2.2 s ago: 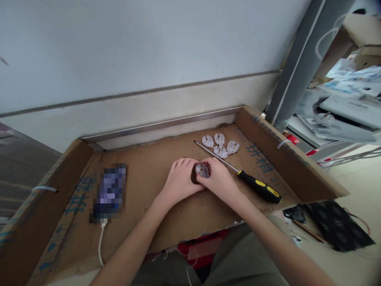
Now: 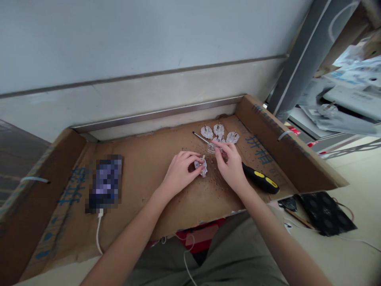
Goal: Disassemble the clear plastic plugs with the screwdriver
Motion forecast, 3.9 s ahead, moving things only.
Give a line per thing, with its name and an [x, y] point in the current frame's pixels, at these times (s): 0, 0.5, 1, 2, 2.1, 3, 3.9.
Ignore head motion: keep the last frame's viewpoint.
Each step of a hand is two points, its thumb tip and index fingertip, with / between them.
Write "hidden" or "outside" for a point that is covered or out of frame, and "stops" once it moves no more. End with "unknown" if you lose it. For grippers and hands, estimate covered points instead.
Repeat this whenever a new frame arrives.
clear plastic plug cover: [214, 147] [215, 144] [211, 147] [214, 183] [211, 182] [208, 179] [209, 179]
small white fuse: hidden [217, 151] [214, 166] stops
brass plug pin: hidden [202, 158] [203, 157] [193, 153] stops
left hand: [203, 166]/[203, 164] [199, 159]/[198, 161] [204, 161]/[202, 159] [210, 173]/[211, 169] [219, 186]/[214, 179] [213, 181]/[214, 179] [215, 181]/[214, 179]
right hand: [216, 150]/[212, 142] [220, 145]/[218, 141] [212, 150]/[214, 142] [239, 179]/[242, 163] [255, 183]/[258, 168] unknown

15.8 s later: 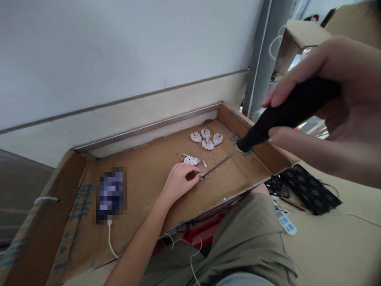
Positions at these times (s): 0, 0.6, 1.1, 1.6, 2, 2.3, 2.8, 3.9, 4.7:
black and yellow screwdriver: [257, 133] [260, 131] [264, 123] [232, 167] stops
clear plastic plug cover: [198, 176] [200, 176] [200, 174] [200, 171] [193, 161] [194, 162] [196, 157] [205, 166] [202, 170]
small metal fuse clip: hidden hidden hidden hidden hidden hidden [192, 161] hidden [189, 176]
left hand: [199, 174]/[201, 174] [199, 177]/[201, 177] [199, 176]/[203, 175] [198, 172]/[201, 170] [192, 165]/[194, 161] [191, 164]/[194, 160] [194, 163]/[194, 158] [188, 173]/[189, 173] [107, 195]/[100, 190]
right hand: [266, 134]/[282, 110] [270, 126]/[280, 103] [277, 122]/[293, 95] [238, 180]/[234, 178] [200, 165]/[195, 154] [197, 158]/[188, 155] [197, 158]/[195, 149] [205, 169]/[200, 156] [250, 192]/[248, 184]

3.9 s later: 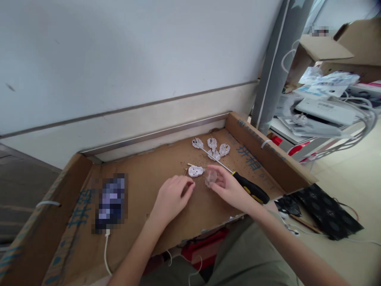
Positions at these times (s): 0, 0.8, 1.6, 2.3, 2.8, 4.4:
black and yellow screwdriver: [241, 180] [241, 180] [233, 176] [241, 179] [239, 181] [231, 177]
left hand: [193, 185]/[194, 184] [109, 201]/[103, 194] [101, 202]/[90, 198] [99, 205]/[86, 198] [207, 190]/[211, 181] unknown
right hand: [211, 181]/[207, 167] [260, 212]/[259, 203] [240, 188]/[242, 174] [248, 191]/[251, 178] [244, 193]/[249, 186] [238, 188]/[239, 182]

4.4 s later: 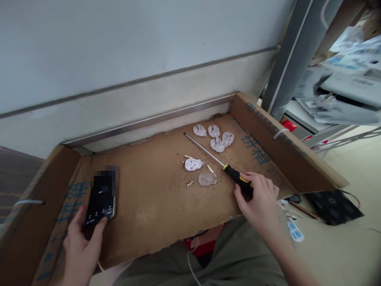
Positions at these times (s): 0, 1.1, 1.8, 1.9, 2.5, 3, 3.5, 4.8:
black and yellow screwdriver: [232, 173] [232, 173] [239, 170] stops
clear plastic plug cover: [207, 180] [207, 180] [207, 180] [207, 180] [203, 183] stops
right hand: [239, 186]/[242, 179] [239, 185]/[242, 178] [240, 185]/[236, 171] [230, 189]/[217, 177] [198, 186]/[196, 182] [193, 184]/[193, 185] [206, 189]/[199, 181] [206, 168]/[200, 166]

